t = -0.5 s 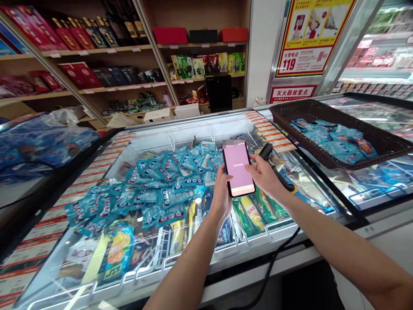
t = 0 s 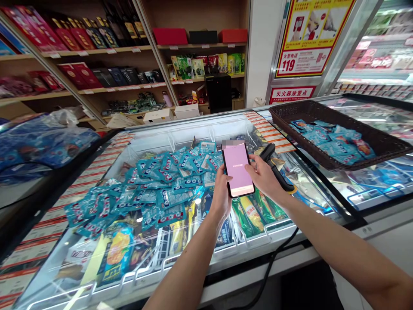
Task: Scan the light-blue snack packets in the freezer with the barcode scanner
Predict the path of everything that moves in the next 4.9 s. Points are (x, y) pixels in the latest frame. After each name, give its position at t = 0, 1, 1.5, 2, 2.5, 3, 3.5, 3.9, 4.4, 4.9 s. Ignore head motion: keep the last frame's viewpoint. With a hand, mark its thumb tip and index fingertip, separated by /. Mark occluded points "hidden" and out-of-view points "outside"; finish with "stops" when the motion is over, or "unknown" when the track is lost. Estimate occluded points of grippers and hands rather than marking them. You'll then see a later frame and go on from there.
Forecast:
right hand: (246, 166)/(245, 159) (242, 169)/(244, 158) (244, 174)/(242, 159) (244, 173)/(242, 159) (243, 174)/(243, 159) (250, 157)/(247, 163) (253, 155)/(249, 164) (249, 157)/(253, 167) stops

